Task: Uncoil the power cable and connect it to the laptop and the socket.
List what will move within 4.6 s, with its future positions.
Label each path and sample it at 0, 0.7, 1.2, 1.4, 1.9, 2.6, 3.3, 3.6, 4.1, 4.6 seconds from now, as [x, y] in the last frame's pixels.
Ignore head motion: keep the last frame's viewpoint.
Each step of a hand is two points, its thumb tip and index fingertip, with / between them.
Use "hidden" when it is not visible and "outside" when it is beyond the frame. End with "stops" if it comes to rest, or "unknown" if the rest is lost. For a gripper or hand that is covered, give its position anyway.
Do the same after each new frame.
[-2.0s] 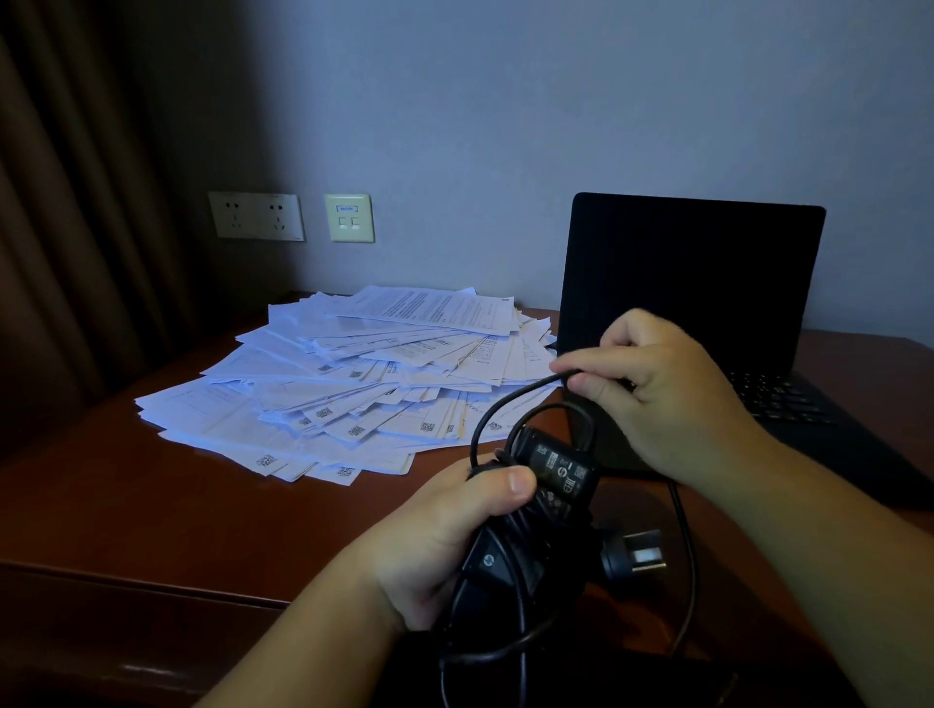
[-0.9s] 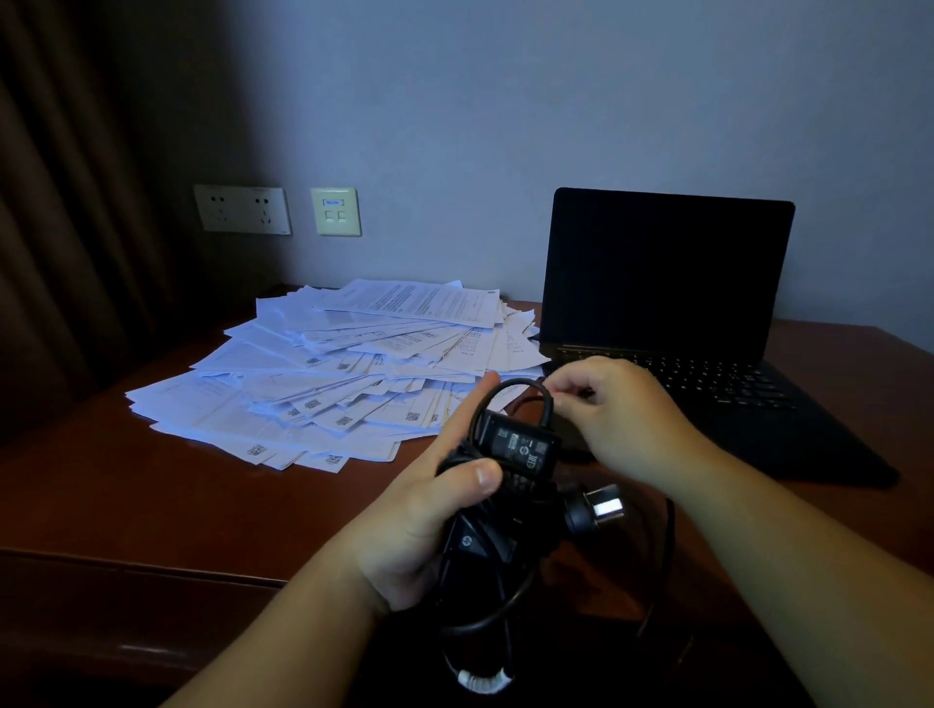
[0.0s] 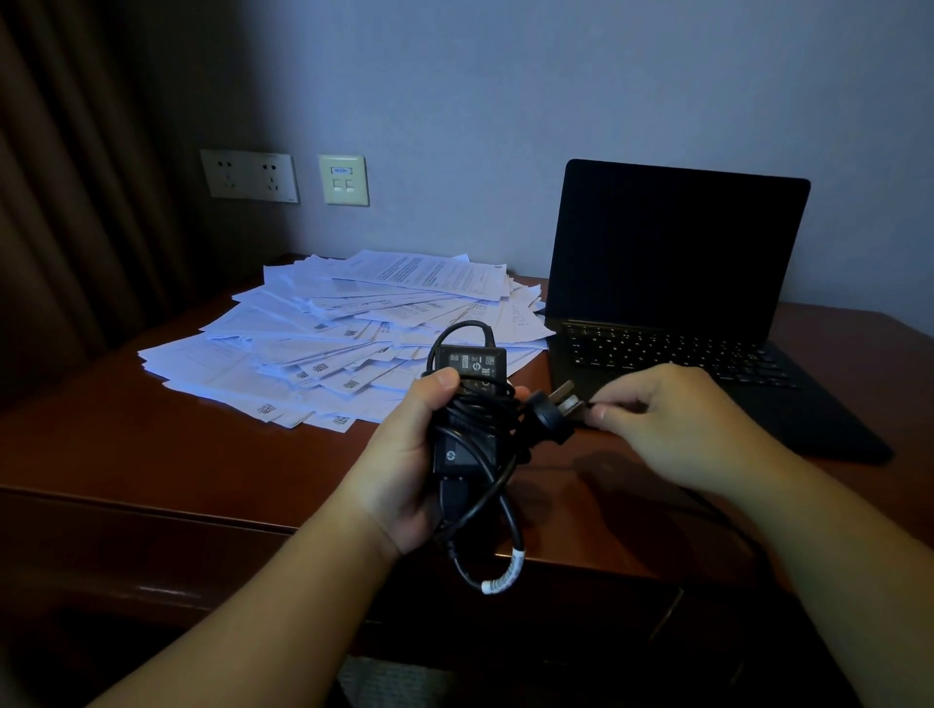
black laptop power adapter with cable: [467, 423] [449, 406] [461, 411] [460, 412] [479, 420] [490, 440] [496, 450] [500, 455] [494, 449] [488, 442]
left hand: [472, 370]/[518, 401] [428, 364]/[487, 387] [448, 368]/[492, 389] [445, 371]/[491, 386] [481, 369]/[498, 394] [500, 392]/[514, 404] [505, 413]/[527, 417] [506, 413]/[527, 416] [502, 401]/[517, 418] [510, 385]/[519, 397]
right hand: [588, 407]/[579, 418] [545, 416]/[537, 431] [527, 467]/[541, 474] [542, 445]/[550, 467] [524, 437]/[516, 449] [530, 326]/[580, 379] [561, 329]/[581, 384] [540, 349]/[485, 305] [539, 370]/[529, 361] [532, 389]/[539, 402]

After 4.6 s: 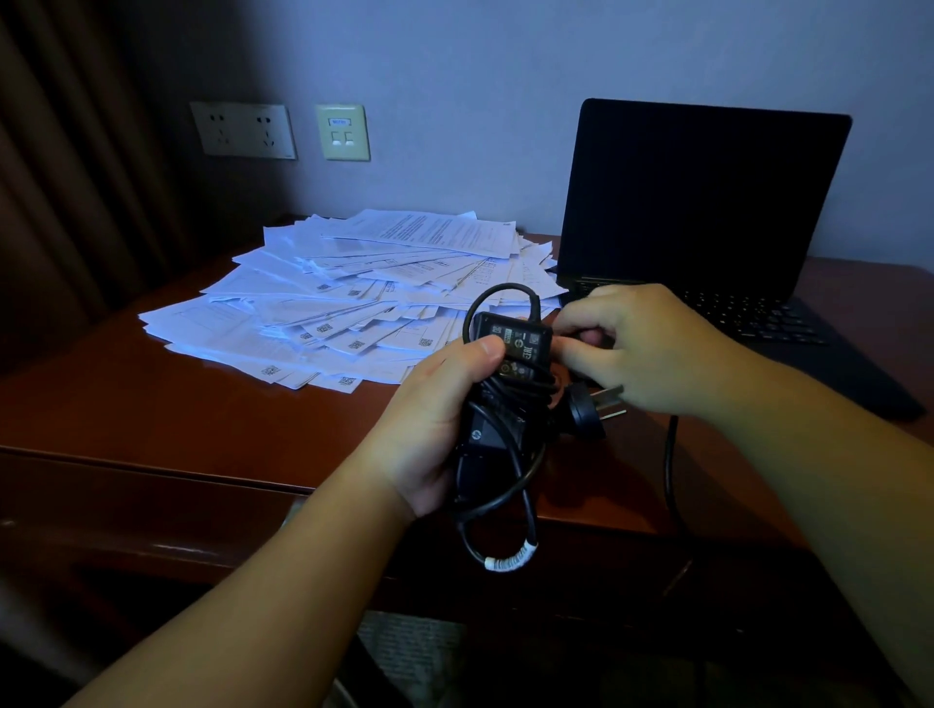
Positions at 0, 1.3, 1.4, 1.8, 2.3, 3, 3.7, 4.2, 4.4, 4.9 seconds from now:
black laptop power adapter with cable: [499, 400] [488, 387] [494, 392] [496, 391] [498, 390] [518, 414] [532, 442] [521, 423] [503, 410] [464, 371]
left hand: [523, 337]/[531, 354] [485, 337]/[535, 358] [497, 338]/[542, 356] [499, 336]/[520, 357] [502, 333]/[522, 350] [545, 375]/[555, 361] [583, 411]/[577, 323] [530, 403]/[510, 294] [538, 381]/[547, 333] [444, 316]/[520, 338]
right hand: [545, 344]/[553, 358] [545, 370]/[526, 370] [533, 386]/[531, 373] [554, 329]/[571, 359] [527, 329]/[517, 305] [497, 306]/[505, 311] [514, 320]/[522, 319] [530, 318]/[547, 326] [551, 315]/[567, 329] [574, 312]/[583, 327]

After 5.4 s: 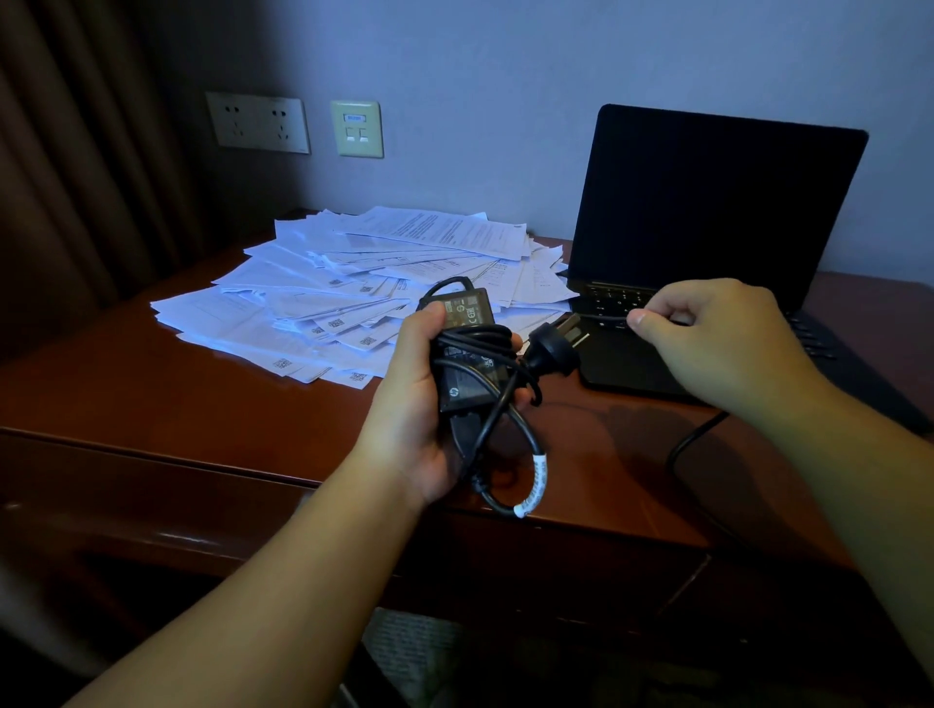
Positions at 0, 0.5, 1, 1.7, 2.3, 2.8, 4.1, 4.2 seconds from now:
black laptop power adapter with cable: [470, 361] [470, 359] [467, 357] [464, 358] [485, 365] [525, 401] [470, 362] [475, 362]
left hand: [455, 298]/[511, 332] [447, 302]/[499, 328] [446, 301]/[498, 331] [437, 300]/[490, 334] [476, 302]/[514, 336] [543, 325]/[569, 393] [488, 297]/[558, 336] [486, 298]/[558, 347]
right hand: [626, 310]/[634, 337] [639, 324]/[656, 360] [560, 415]/[557, 382] [532, 470]/[524, 461] [610, 377]/[567, 352] [662, 288]/[625, 312] [590, 361]/[562, 389] [592, 353]/[567, 382]

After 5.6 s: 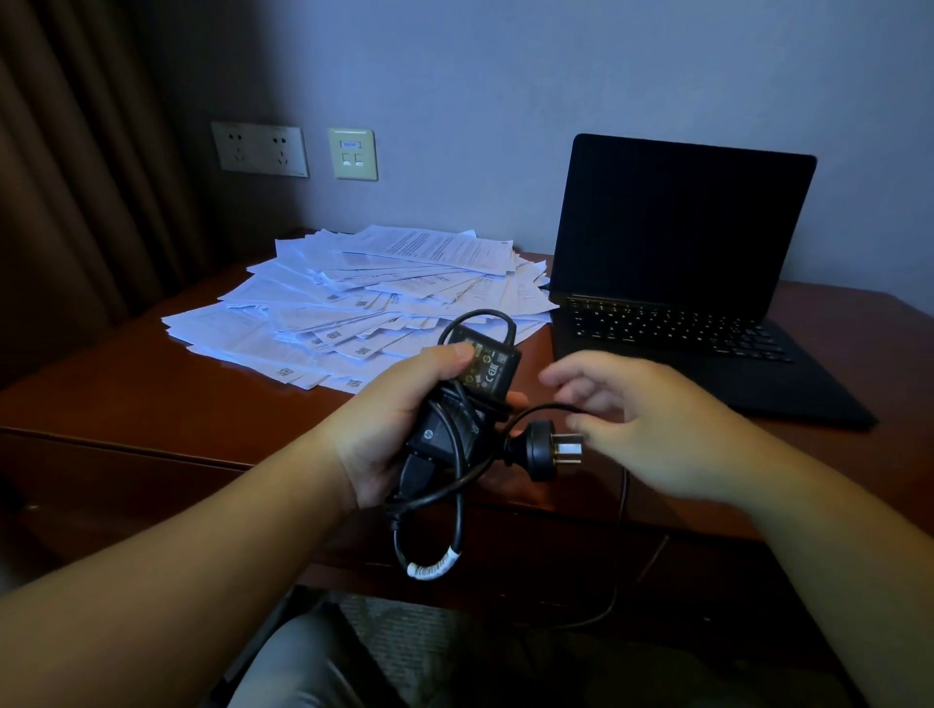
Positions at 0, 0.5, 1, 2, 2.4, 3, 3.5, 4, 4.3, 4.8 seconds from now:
black laptop power adapter with cable: [457, 406] [477, 399] [475, 384] [473, 404] [495, 434] [453, 418] [412, 369] [463, 418] [454, 397] [473, 320]
left hand: [471, 355]/[523, 388] [515, 354]/[533, 386] [491, 324]/[508, 367] [505, 339]/[499, 382] [532, 406]/[537, 415] [484, 392]/[502, 420] [437, 317]/[476, 351] [496, 384]/[516, 427] [490, 355]/[513, 392] [477, 270]/[509, 306]
right hand: [567, 421]/[537, 389] [572, 371]/[538, 374] [543, 434]/[566, 423] [587, 381]/[597, 398] [633, 343]/[600, 360] [630, 386]/[607, 395] [590, 449]/[598, 475] [567, 373]/[544, 301] [574, 365]/[542, 335] [587, 322]/[568, 371]

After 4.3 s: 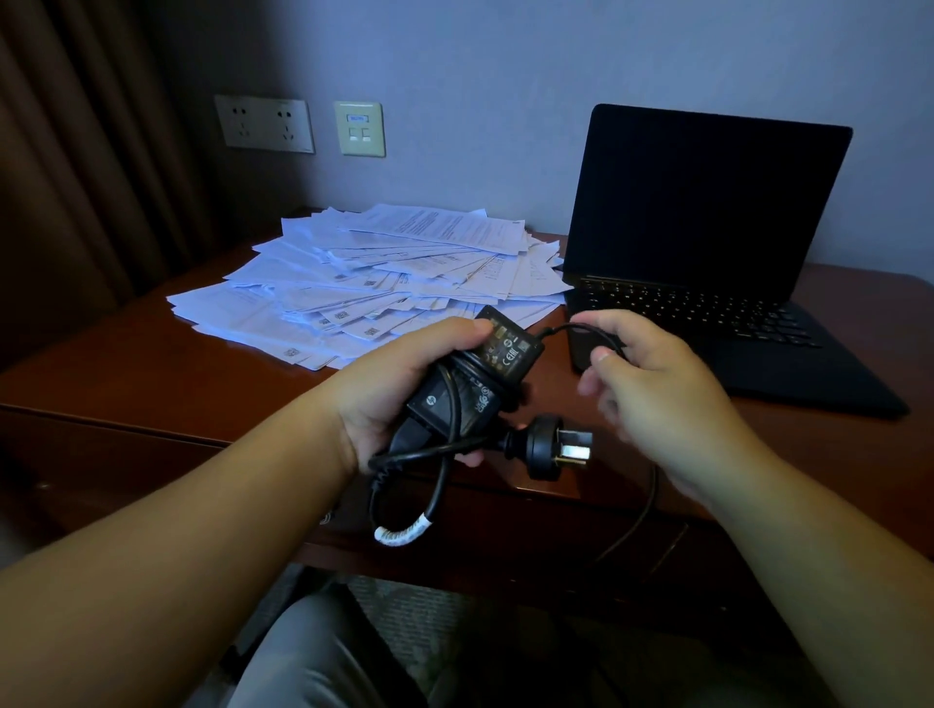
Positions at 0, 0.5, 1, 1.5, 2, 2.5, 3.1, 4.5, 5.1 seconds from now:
black laptop power adapter with cable: [467, 380] [487, 299] [526, 253] [542, 269] [538, 279] [509, 262] [503, 257] [534, 277] [541, 281]
left hand: [506, 335]/[530, 375] [492, 246]/[526, 284] [526, 212]/[560, 241] [556, 222]/[570, 258] [556, 257]/[573, 274] [519, 234]/[538, 250] [516, 234]/[529, 246] [548, 256]/[560, 267] [547, 254]/[569, 276]
right hand: [593, 347]/[560, 316] [611, 301]/[588, 353] [581, 250]/[560, 262] [582, 256]/[568, 264] [596, 250]/[578, 261] [603, 251]/[589, 256] [628, 243]/[601, 224] [701, 198]/[670, 196] [684, 187]/[656, 206]

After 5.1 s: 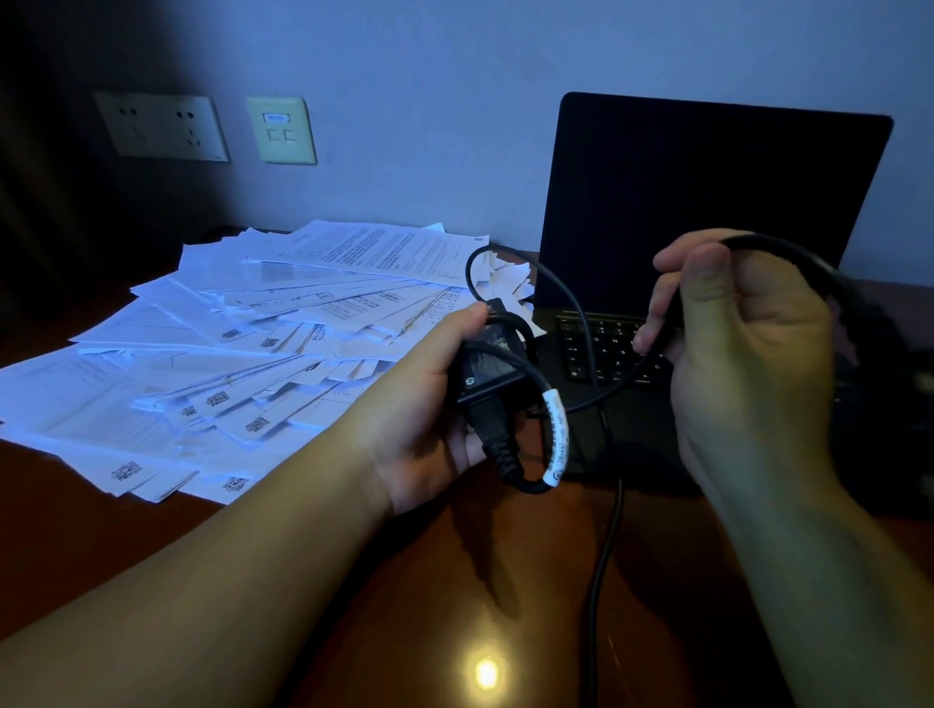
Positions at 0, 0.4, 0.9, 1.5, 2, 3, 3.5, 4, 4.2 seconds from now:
black laptop power adapter with cable: [490, 363] [445, 342] [439, 328] [431, 336] [438, 338] [428, 333] [423, 399] [414, 493] [410, 509]
left hand: [498, 319]/[535, 343] [443, 288]/[471, 336] [437, 271]/[468, 312] [414, 280]/[463, 310] [425, 285]/[466, 316] [457, 298]/[458, 316] [474, 333]/[468, 372] [487, 423]/[466, 479] [440, 421]/[467, 497]
right hand: [711, 222]/[664, 253] [627, 270]/[611, 285] [501, 393]/[492, 413] [495, 641]/[480, 589] [452, 472]/[487, 489] [522, 523]/[548, 520] [450, 504]/[463, 492] [542, 549]/[469, 539] [568, 598]/[441, 614]

